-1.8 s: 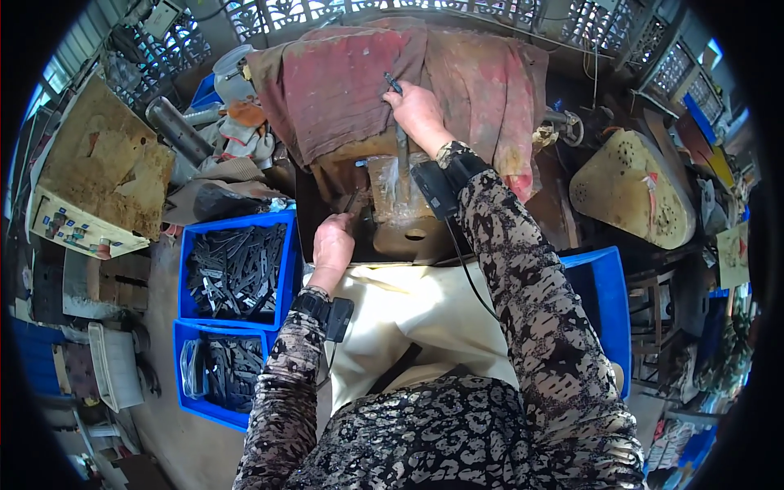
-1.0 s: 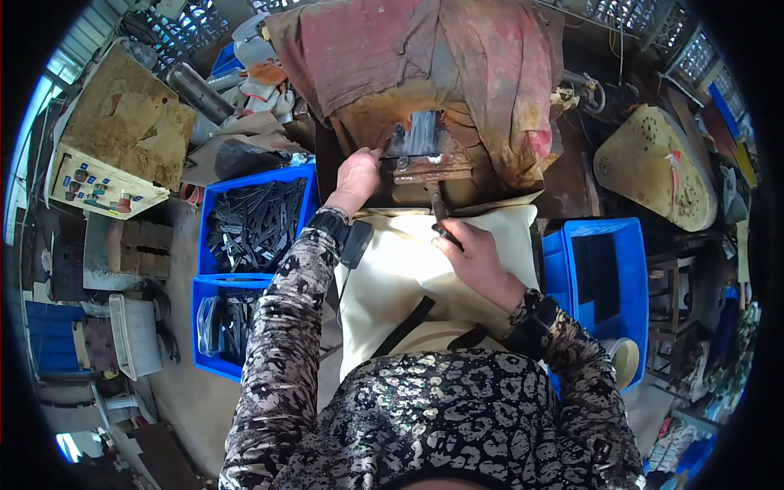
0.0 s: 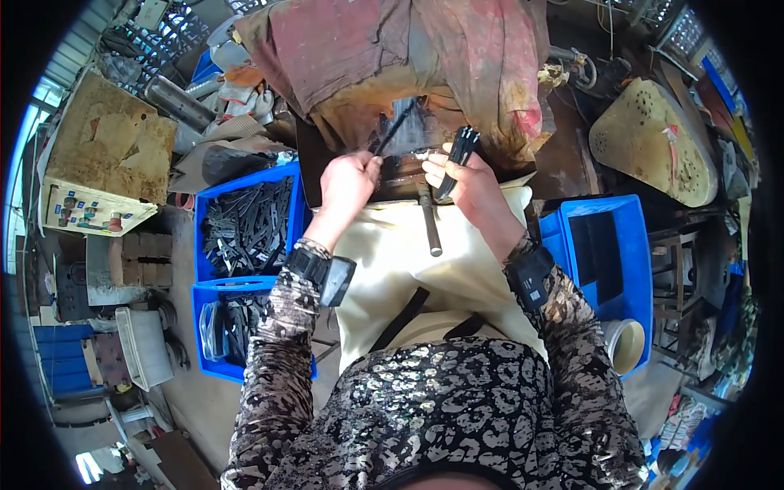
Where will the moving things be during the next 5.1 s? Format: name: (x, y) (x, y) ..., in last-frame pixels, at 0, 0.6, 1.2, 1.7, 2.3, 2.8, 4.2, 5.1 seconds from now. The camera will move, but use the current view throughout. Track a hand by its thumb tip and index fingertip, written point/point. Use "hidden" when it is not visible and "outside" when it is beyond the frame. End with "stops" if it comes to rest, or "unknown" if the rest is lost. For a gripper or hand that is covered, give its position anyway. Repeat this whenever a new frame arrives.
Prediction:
rusty hinged clamp fixture with lever handle: (424, 191) (424, 191) (421, 186) (412, 188) (411, 153) (407, 118) (407, 125) (407, 125)
bunch of black metal blades: (457, 159) (463, 162) (440, 250) (434, 261) (437, 73) (401, 24) (460, 143) (465, 134)
flat black metal blade: (393, 130) (392, 152) (405, 154) hidden hidden hidden hidden hidden
left hand: (377, 161)/(371, 170) (382, 183)/(393, 165) (378, 166)/(393, 154) (376, 173)/(389, 166) (271, 234)/(269, 233) (277, 225)/(277, 219) (358, 159)/(363, 151) (362, 167)/(367, 159)
right hand: (448, 163)/(444, 148) (455, 158)/(449, 153) (432, 264)/(427, 245) (435, 267)/(430, 250) (417, 91)/(421, 78) (387, 37)/(393, 34) (457, 157)/(456, 153) (461, 140)/(466, 144)

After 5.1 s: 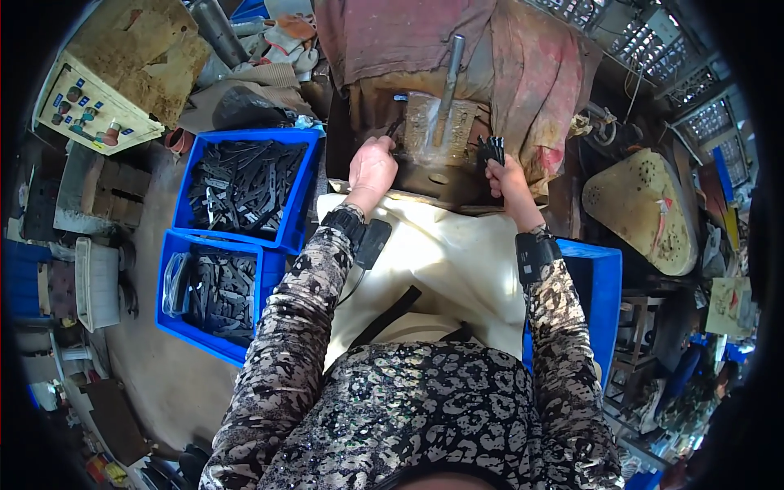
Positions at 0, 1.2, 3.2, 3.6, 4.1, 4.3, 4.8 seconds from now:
bunch of black metal blades: (494, 156) (464, 28) (461, 27) (461, 27) (462, 28) (461, 28) (466, 37)
right hand: (488, 159)/(491, 165) (453, 36)/(464, 34) (453, 37)/(462, 33) (451, 36)/(463, 34) (452, 37)/(462, 35) (452, 37)/(462, 35) (456, 44)/(468, 47)

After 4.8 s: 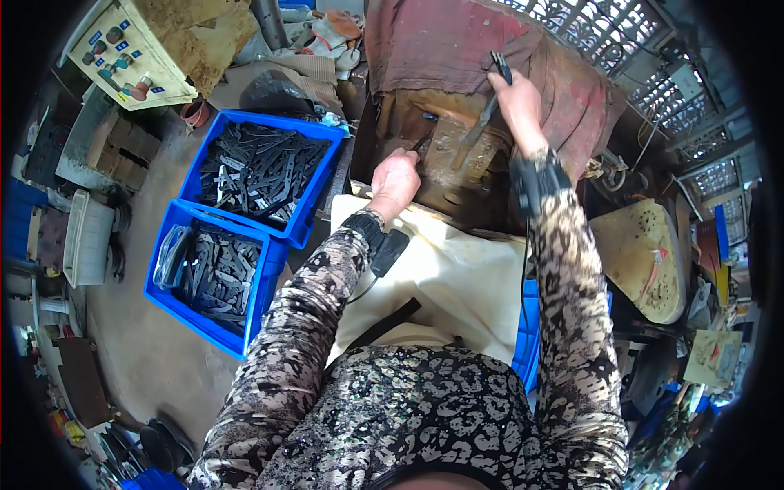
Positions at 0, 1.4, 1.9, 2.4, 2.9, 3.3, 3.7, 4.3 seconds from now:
rusty hinged clamp fixture with lever handle: (466, 149) (505, 238) stops
bunch of black metal blades: (502, 69) (496, 205) (501, 205) (498, 203) (494, 202) (490, 200) (495, 204) (483, 204)
flat black metal blade: hidden (458, 147) (484, 174) (481, 185) hidden hidden hidden hidden
flat black metal blade: (418, 145) (444, 149) (460, 179) (458, 179) (461, 196) (454, 185) (471, 209) (468, 182)
left hand: (407, 171)/(415, 165) (432, 181)/(424, 185) (458, 199)/(451, 198) (459, 206)/(453, 205) (460, 222)/(456, 217) (456, 214)/(452, 209) (460, 227)/(458, 221) (472, 174)/(475, 185)
right hand: (492, 74)/(501, 78) (487, 208)/(484, 195) (489, 205)/(490, 195) (487, 197)/(490, 189) (479, 198)/(485, 191) (486, 193)/(483, 189) (486, 199)/(485, 188) (467, 210)/(464, 197)

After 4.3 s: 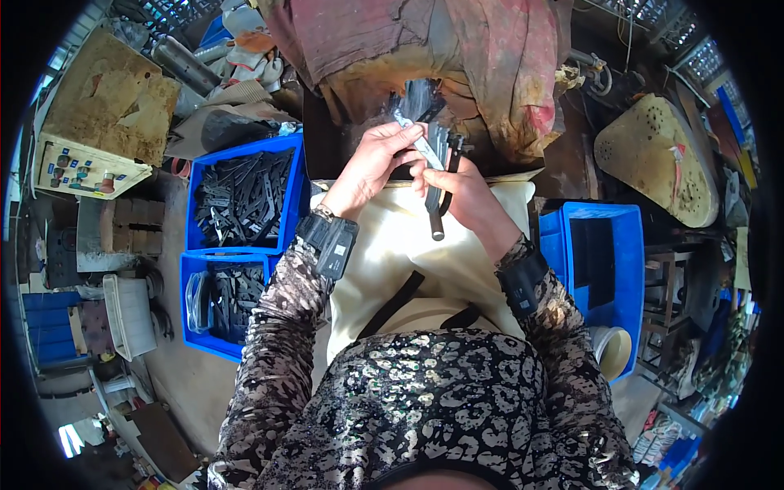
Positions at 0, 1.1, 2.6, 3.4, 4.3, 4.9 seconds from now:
rusty hinged clamp fixture with lever handle: (431, 194) (430, 167) (421, 103) stops
bunch of black metal blades: (446, 157) (440, 242) (425, 0) (463, 149) (599, 242) (614, 282)
flat black metal blade: (419, 140) (410, 125) hidden hidden hidden hidden
left hand: (419, 129)/(429, 140) (392, 134)/(403, 124) (364, 146)/(368, 139) (438, 131)/(449, 132) (477, 144)/(482, 137) (379, 126)/(382, 121)
right hand: (429, 169)/(423, 156) (431, 251)/(429, 231) (406, 13)/(414, 17) (442, 154)/(442, 158) (594, 262)/(599, 254) (573, 325)/(573, 331)

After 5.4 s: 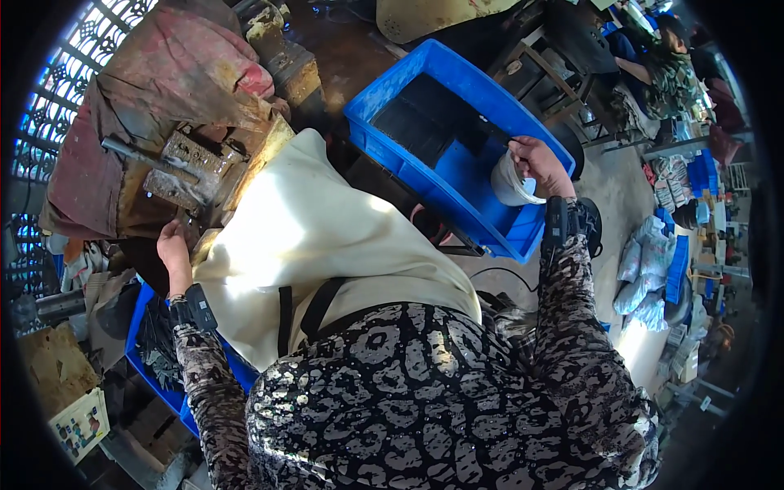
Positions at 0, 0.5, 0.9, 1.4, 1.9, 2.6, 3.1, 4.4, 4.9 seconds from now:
bunch of black metal blades: (500, 134) (519, 144) (531, 167) (543, 158) hidden hidden hidden hidden hidden
small white plastic bucket: (519, 175) (524, 170) (525, 172) (526, 170) (539, 159) (539, 159) (539, 159) (539, 159) hidden
left hand: (180, 224)/(180, 219) (181, 226)/(181, 222) (182, 227)/(180, 225) (182, 230)/(181, 228) (181, 236)/(181, 234) (184, 245)/(184, 242) (184, 245)/(183, 243) (192, 229)/(190, 230) (191, 220)/(190, 214)
right hand: (509, 144)/(510, 152) (531, 154)/(530, 161) (529, 176)/(536, 178) (542, 169)/(542, 180) (481, 156)/(481, 162) (487, 146)/(493, 147) (483, 153)/(488, 152) (450, 156)/(451, 160) (364, 78)/(372, 81)

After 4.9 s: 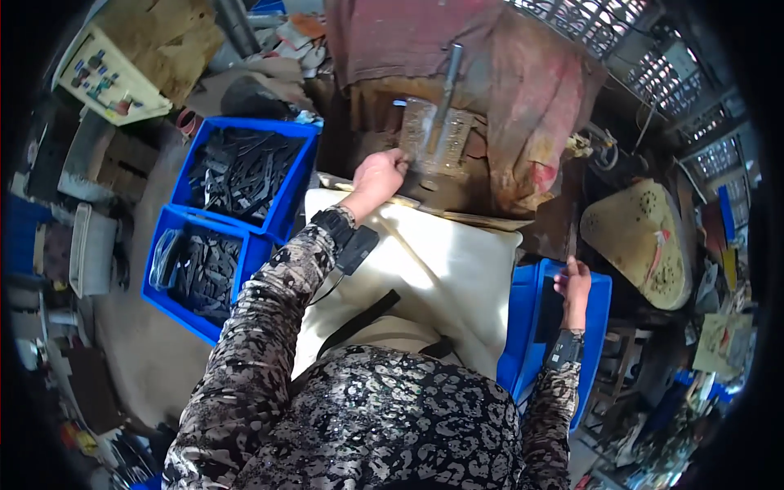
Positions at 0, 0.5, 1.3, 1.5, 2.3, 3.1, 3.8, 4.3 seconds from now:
rusty hinged clamp fixture with lever handle: (436, 132) (437, 134) (449, 135) (451, 135) (452, 131) (447, 140) (451, 162) (448, 197)
flat black metal blade: hidden hidden hidden hidden hidden hidden (443, 130) (442, 159)
flat black metal blade: hidden hidden hidden hidden (357, 113) (392, 133) (379, 113) (403, 135)
left hand: (403, 165)/(404, 159) (258, 192)/(259, 183) (276, 182)/(275, 180) (274, 181)/(273, 177) (350, 135)/(356, 120) (372, 157)/(388, 145) (366, 146)/(381, 128) (394, 156)/(401, 149)
right hand: (569, 257)/(567, 261) (484, 55)/(500, 61) (479, 44)/(498, 52) (477, 45)/(496, 52) (477, 46)/(491, 54) (470, 43)/(484, 51) (452, 163)/(471, 158) (427, 261)/(440, 241)

